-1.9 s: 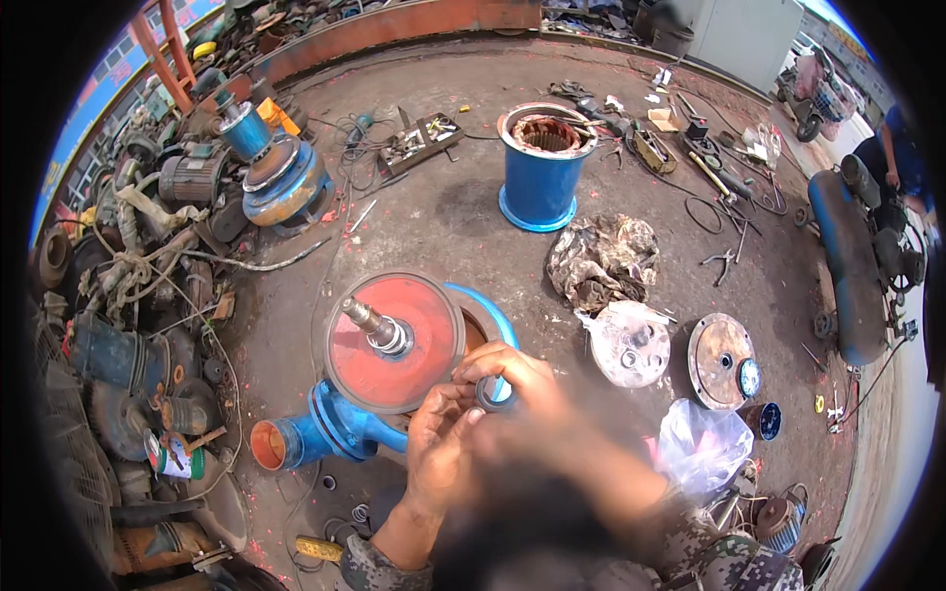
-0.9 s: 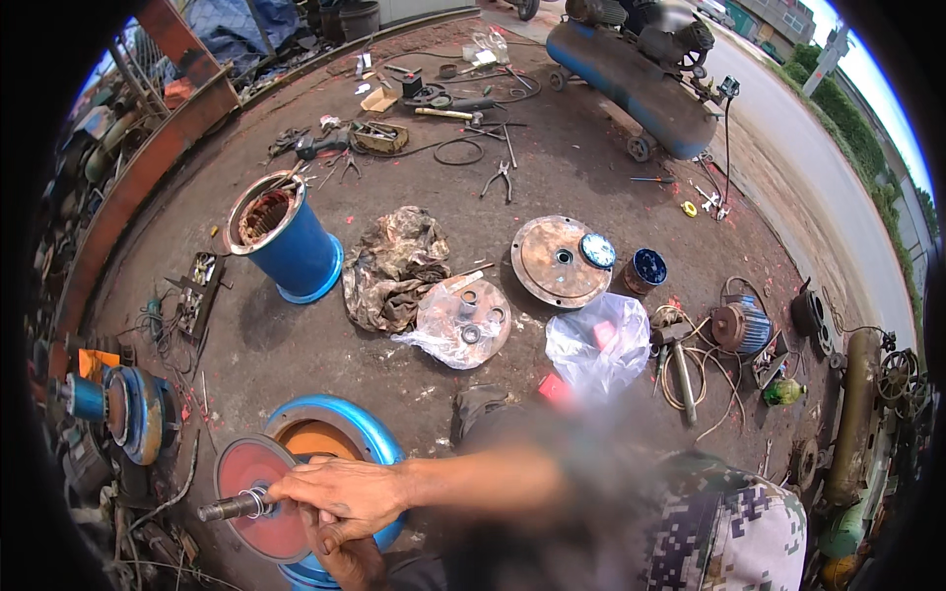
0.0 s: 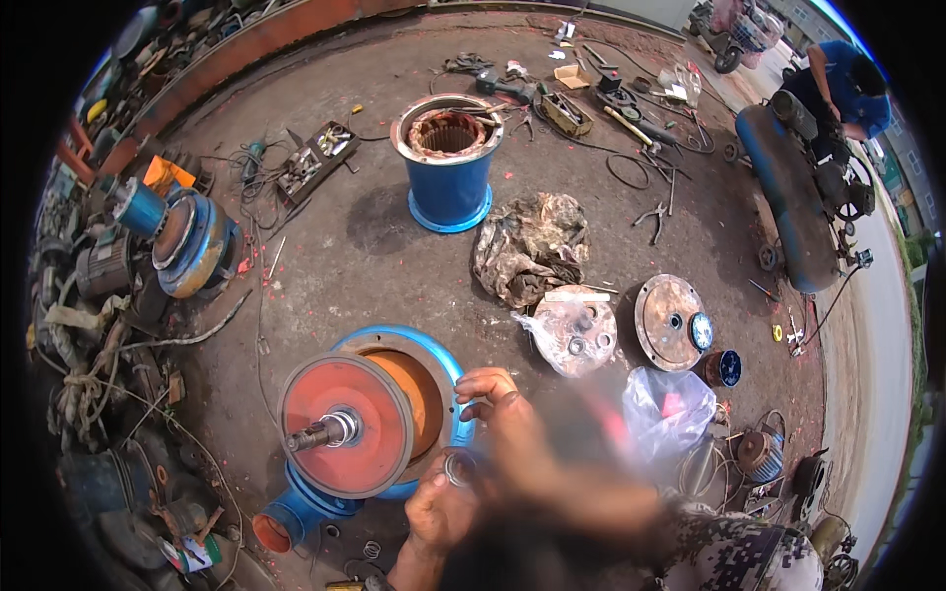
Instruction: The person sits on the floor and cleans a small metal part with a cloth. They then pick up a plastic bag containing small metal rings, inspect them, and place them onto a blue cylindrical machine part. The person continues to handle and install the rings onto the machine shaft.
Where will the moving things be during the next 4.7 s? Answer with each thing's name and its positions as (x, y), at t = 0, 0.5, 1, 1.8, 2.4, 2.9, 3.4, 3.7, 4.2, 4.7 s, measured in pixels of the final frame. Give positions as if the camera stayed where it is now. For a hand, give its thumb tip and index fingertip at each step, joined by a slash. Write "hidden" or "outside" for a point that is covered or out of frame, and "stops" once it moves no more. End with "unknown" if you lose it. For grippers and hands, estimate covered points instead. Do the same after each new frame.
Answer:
small black and metal seal ring: (461, 468) outside outside outside (770, 552) (759, 590) (781, 531) (763, 527) outside outside
left hand: (432, 472)/(466, 459) (418, 546)/(445, 537) outside outside (778, 552)/(766, 550) (772, 582)/(753, 589) (792, 524)/(772, 536) (776, 516)/(755, 530) outside outside
right hand: (510, 396)/(462, 395) (569, 436)/(557, 420) (575, 439)/(572, 426) outside/(309, 579) outside outside outside outside outside (754, 542)/(768, 536)

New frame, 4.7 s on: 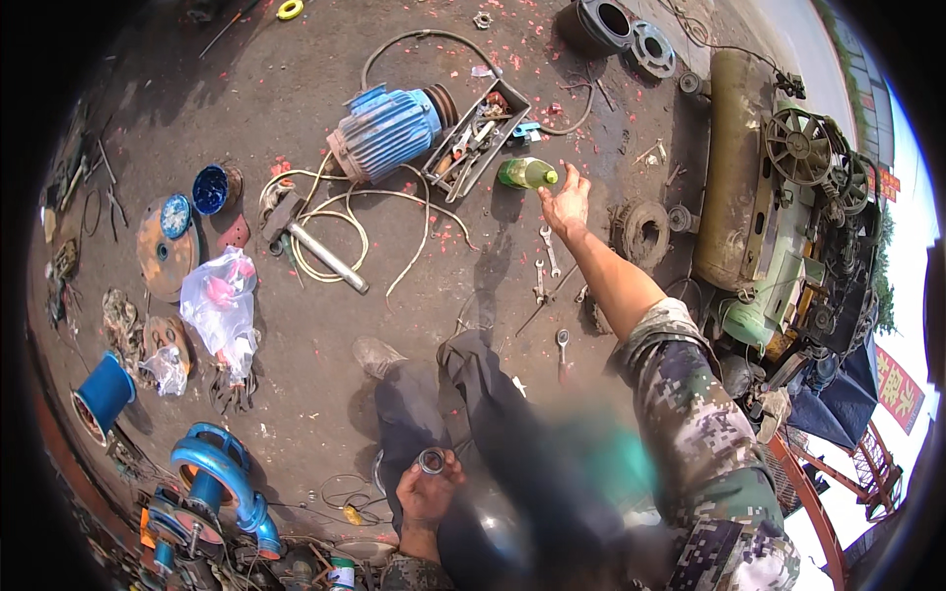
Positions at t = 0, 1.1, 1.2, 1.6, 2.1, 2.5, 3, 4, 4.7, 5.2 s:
small black and metal seal ring: (432, 461) (563, 294) (594, 277) (589, 244) (568, 65) hidden hidden (290, 544) (296, 533) (301, 537)
left hand: (412, 464)/(440, 457) (547, 304)/(566, 287) (577, 287)/(593, 271) (575, 254)/(589, 240) (556, 76)/(564, 62) unknown
right hand: (543, 196)/(568, 168) (616, 65)/(611, 62) (611, 66)/(606, 64) (598, 48)/(593, 49) (648, 27)/(635, 17) unknown

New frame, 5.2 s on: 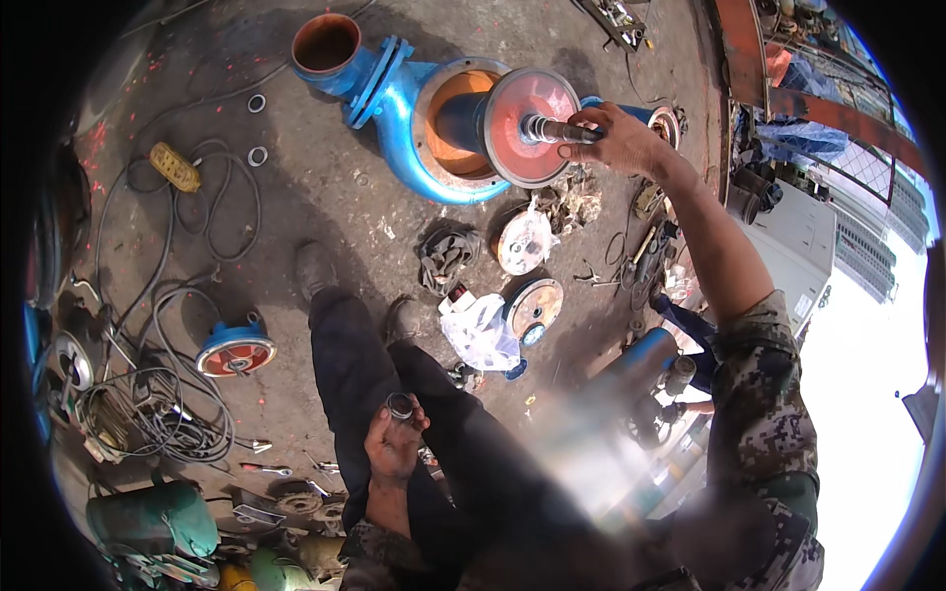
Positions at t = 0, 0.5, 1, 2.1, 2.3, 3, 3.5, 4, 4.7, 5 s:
small black and metal seal ring: (399, 406) (380, 384) (462, 328) (571, 120) (571, 121) (584, 106) (592, 121) (602, 140) (592, 140) (576, 139)
left hand: (378, 409)/(404, 400) (354, 386)/(384, 378) (433, 334)/(457, 327) (570, 110)/(529, 116) (569, 117)/(533, 109) (582, 109)/(551, 88) (566, 137)/(579, 99) (565, 151)/(602, 122) (560, 156)/(591, 125) (546, 158)/(577, 124)
right hand: (561, 161)/(568, 126) (547, 182)/(555, 147) (527, 200)/(532, 144) (488, 164)/(520, 150) (508, 170)/(535, 131) (496, 121)/(510, 142) (479, 136)/(505, 145) (511, 158)/(544, 128) (545, 183)/(560, 173) (557, 177)/(569, 167)

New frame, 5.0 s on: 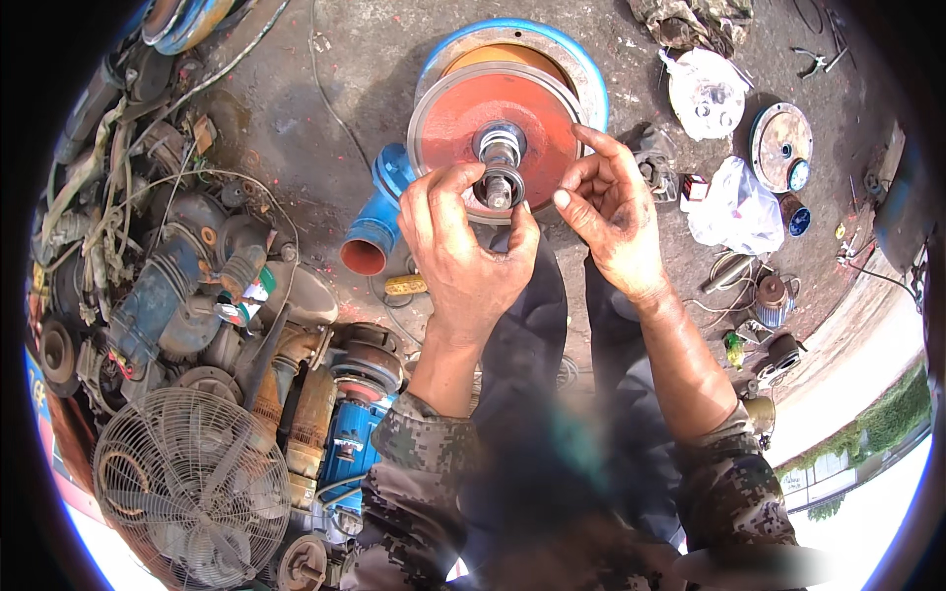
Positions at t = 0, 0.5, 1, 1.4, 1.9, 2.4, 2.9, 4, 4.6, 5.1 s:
small black and metal seal ring: (498, 189) (497, 174) (498, 174) (499, 170) (499, 170) (499, 176) (496, 172) (499, 173) (505, 169) (508, 171)
left hand: (516, 213)/(479, 169) (515, 203)/(481, 160) (512, 202)/(483, 161) (485, 196)/(465, 171) (499, 198)/(471, 168) (550, 212)/(498, 134) (546, 167)/(508, 144) (497, 206)/(469, 163) (508, 202)/(480, 164) (507, 201)/(484, 162)
right hand: (555, 200)/(573, 135) (551, 195)/(571, 132) (528, 169)/(547, 112) (521, 112)/(548, 80) (515, 112)/(546, 81) (570, 175)/(606, 123) (589, 212)/(621, 163) (527, 176)/(561, 98) (529, 172)/(558, 100) (533, 175)/(553, 109)

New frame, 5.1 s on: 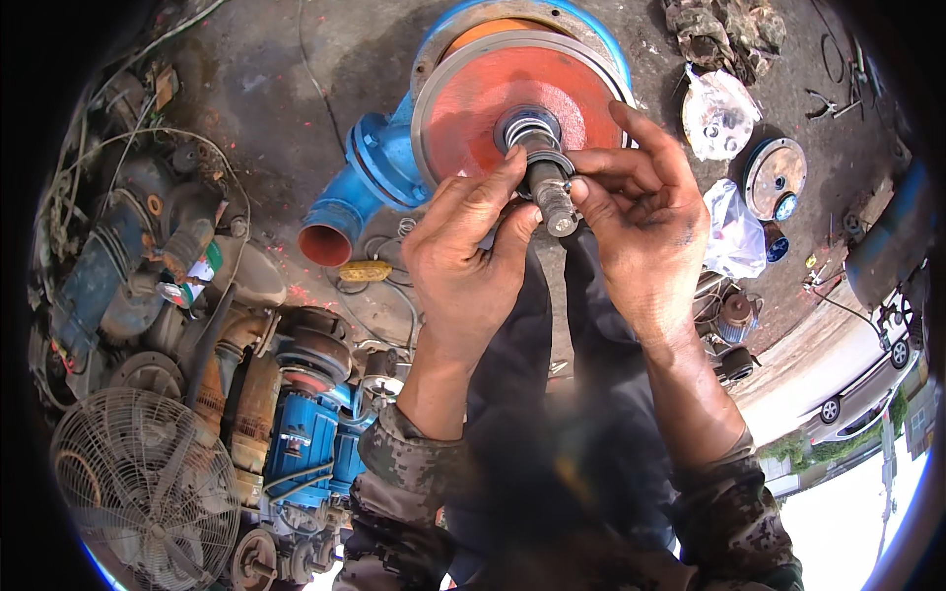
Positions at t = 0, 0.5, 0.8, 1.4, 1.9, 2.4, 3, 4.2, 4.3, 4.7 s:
small black and metal seal ring: (547, 173) (547, 172) (538, 162) (548, 171) (522, 148) (509, 149) (512, 129) (521, 120) stops
rotor shaft with red disc: (526, 133) (526, 133) (531, 130) (524, 133) (510, 118) (506, 120) (516, 117) (524, 121) stops
left hand: (535, 209)/(519, 155) (583, 222)/(526, 149) (602, 193)/(544, 116) (582, 199)/(537, 88) (557, 117)/(544, 106) (555, 131)/(543, 124) (576, 145)/(521, 89) (601, 127)/(563, 98) (600, 128)/(565, 105) (596, 142)/(551, 95)
right hand: (577, 184)/(614, 110) (601, 202)/(654, 121) (623, 190)/(654, 133) (724, 157)/(764, 116) (753, 191)/(786, 145) (733, 191)/(769, 141) (707, 163)/(744, 114) (659, 143)/(683, 93) (657, 143)/(681, 93) (662, 142)/(690, 88)

